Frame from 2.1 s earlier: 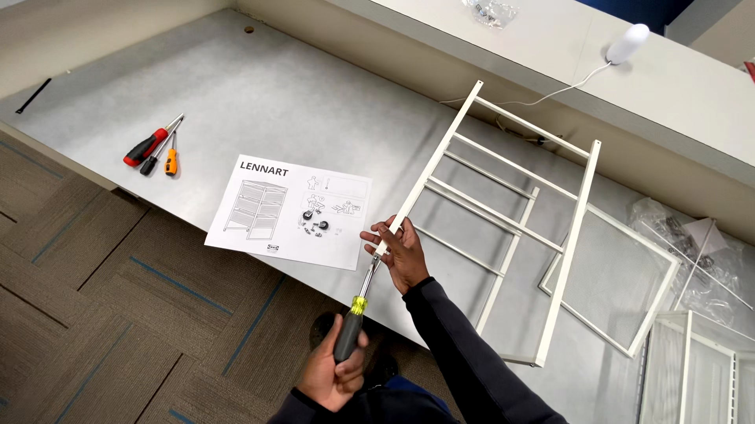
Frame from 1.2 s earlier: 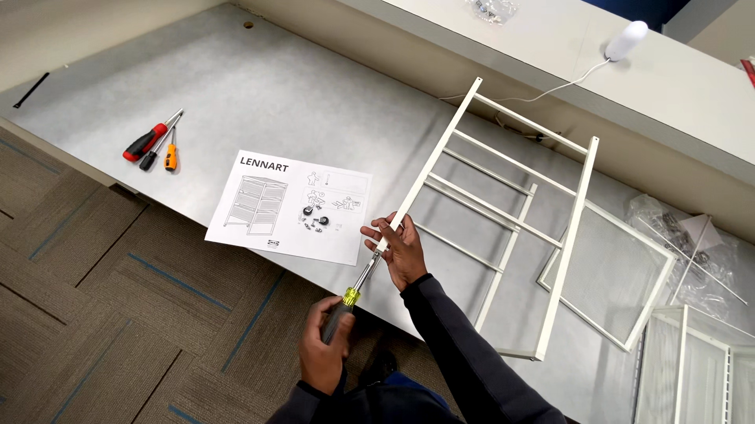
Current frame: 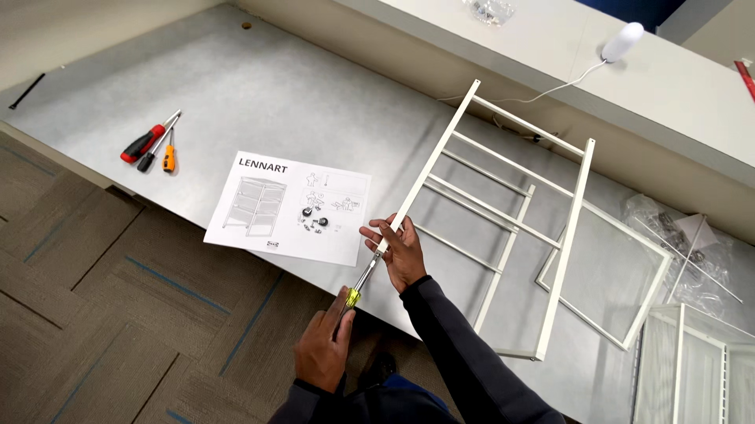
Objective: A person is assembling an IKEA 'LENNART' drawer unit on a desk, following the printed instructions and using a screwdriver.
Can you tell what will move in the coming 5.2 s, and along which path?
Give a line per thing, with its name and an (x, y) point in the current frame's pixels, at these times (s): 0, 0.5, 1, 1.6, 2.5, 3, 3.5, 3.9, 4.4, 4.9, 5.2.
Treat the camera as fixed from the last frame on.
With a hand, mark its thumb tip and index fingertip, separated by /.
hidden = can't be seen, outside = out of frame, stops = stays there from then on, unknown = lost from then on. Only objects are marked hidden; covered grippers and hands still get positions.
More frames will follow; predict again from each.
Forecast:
yellow and black screwdriver: (352, 300) (352, 301) (354, 306) (353, 299) (355, 302) (352, 295) (352, 294) (357, 307) (367, 277) (364, 307) (356, 299)
left hand: (352, 316)/(344, 291) (346, 316)/(351, 289) (323, 309)/(356, 288) (350, 310)/(355, 286) (361, 314)/(355, 288) (359, 309)/(353, 280) (356, 303)/(359, 276) (338, 300)/(373, 286) (363, 306)/(365, 275) stops

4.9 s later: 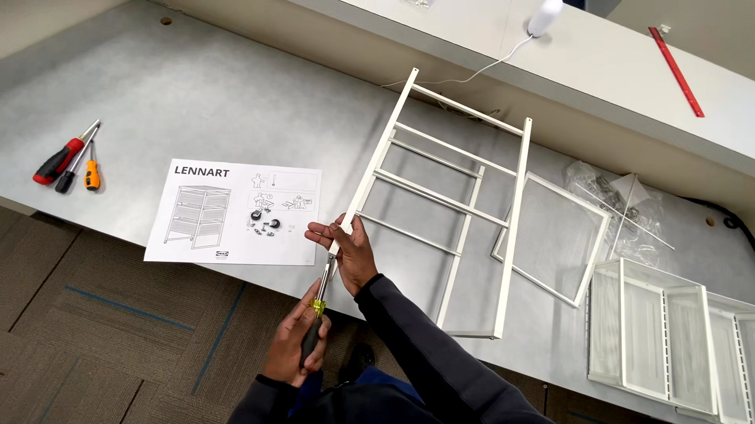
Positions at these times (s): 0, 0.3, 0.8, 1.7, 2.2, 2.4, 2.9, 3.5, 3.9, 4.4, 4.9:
yellow and black screwdriver: (319, 309) (310, 303) (314, 305) (324, 308) (339, 321) (336, 330) (341, 337) (330, 331) (326, 328) (330, 326) (329, 313)
white metal drawer unit frame: (439, 207) (443, 207) (450, 215) (459, 218) (458, 225) (457, 228) (460, 232) (460, 231) (458, 230) (458, 226) (460, 224)
left hand: (312, 313)/(320, 282) (316, 310)/(316, 278) (309, 314)/(313, 291) (328, 314)/(321, 288) (323, 316)/(350, 299) (327, 323)/(351, 308) (333, 325)/(354, 312) (318, 316)/(350, 325) (312, 315)/(342, 339) (316, 314)/(336, 344) (329, 312)/(325, 334)
right hand: (331, 223)/(339, 228) (332, 218)/(342, 227) (338, 225)/(345, 233) (348, 228)/(354, 236) (348, 237)/(353, 245) (348, 239)/(357, 248) stops

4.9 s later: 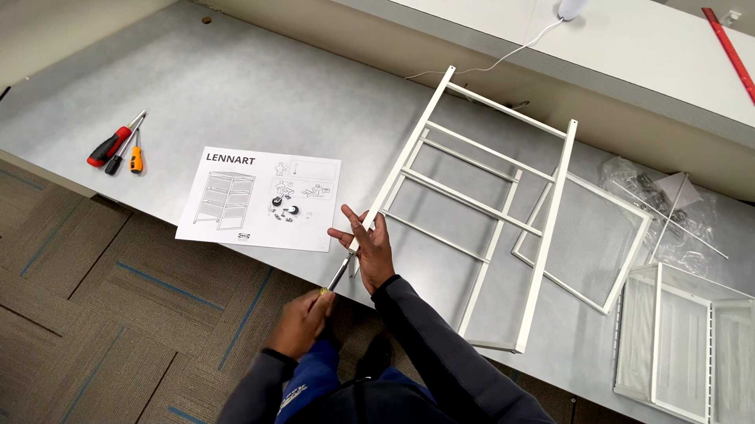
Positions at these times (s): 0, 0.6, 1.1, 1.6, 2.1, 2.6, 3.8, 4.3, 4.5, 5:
yellow and black screwdriver: (327, 292) (333, 296) (302, 302) (227, 218) (232, 206) (233, 206) (223, 205) stops
white metal drawer unit frame: (466, 212) (467, 213) (462, 210) (457, 203) (454, 204) (449, 202) (422, 187) (412, 175) (413, 171) (431, 178)
left hand: (331, 293)/(327, 315) (335, 286)/(341, 313) (309, 310)/(304, 319) (235, 226)/(230, 235) (241, 215)/(229, 216) (243, 221)/(231, 214) (328, 236)/(335, 239) (317, 202)/(330, 218) (317, 191)/(329, 208) (345, 198)/(350, 210)
right hand: (354, 220)/(365, 229) (356, 216)/(365, 226) (352, 217)/(358, 224) (358, 220)/(361, 220) (364, 222)/(365, 220) (367, 227)/(360, 233) (416, 253)/(405, 257) (473, 285)/(454, 290) (491, 282)/(471, 293) (511, 286)/(500, 294)

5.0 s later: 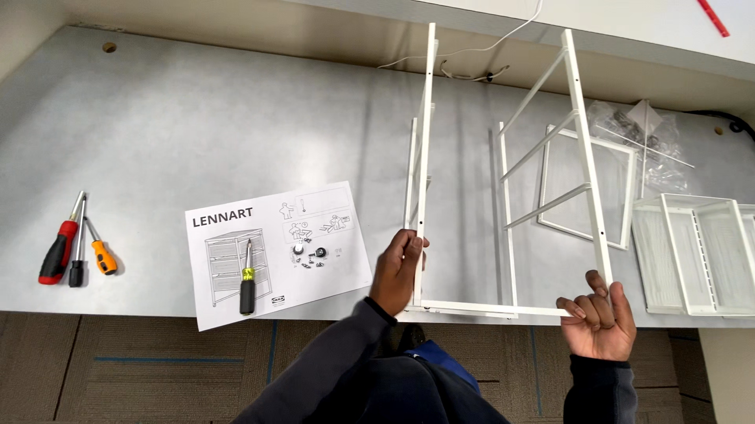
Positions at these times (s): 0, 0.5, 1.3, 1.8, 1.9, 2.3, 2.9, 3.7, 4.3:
black caster wheel: (297, 250) (299, 248) (363, 280) (433, 315) (434, 314) (437, 316) (435, 311) (436, 300) (430, 287)
left hand: (412, 241)/(416, 250) (298, 242)/(289, 238) (361, 270)/(357, 267) (423, 315)/(429, 305) (425, 312)/(430, 303) (430, 314)/(426, 300) (430, 314)/(430, 300) (431, 305)/(421, 273) (429, 300)/(444, 271)
right hand: (615, 284)/(604, 293) (617, 281)/(610, 289) (508, 310)/(494, 311) (437, 315)/(417, 297) (439, 310)/(418, 295) (441, 306)/(418, 302) (439, 303)/(427, 301) (432, 311)/(419, 289) (426, 288)/(414, 289)

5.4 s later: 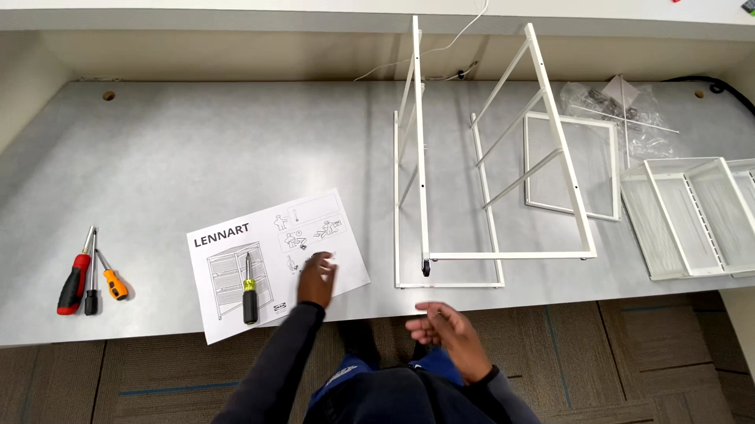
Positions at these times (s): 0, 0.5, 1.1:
left hand: (337, 266)/(334, 256) (313, 254)/(314, 252) (313, 257)/(310, 252)
right hand: (431, 310)/(416, 309) (434, 333)/(424, 330) (433, 330)/(423, 327)

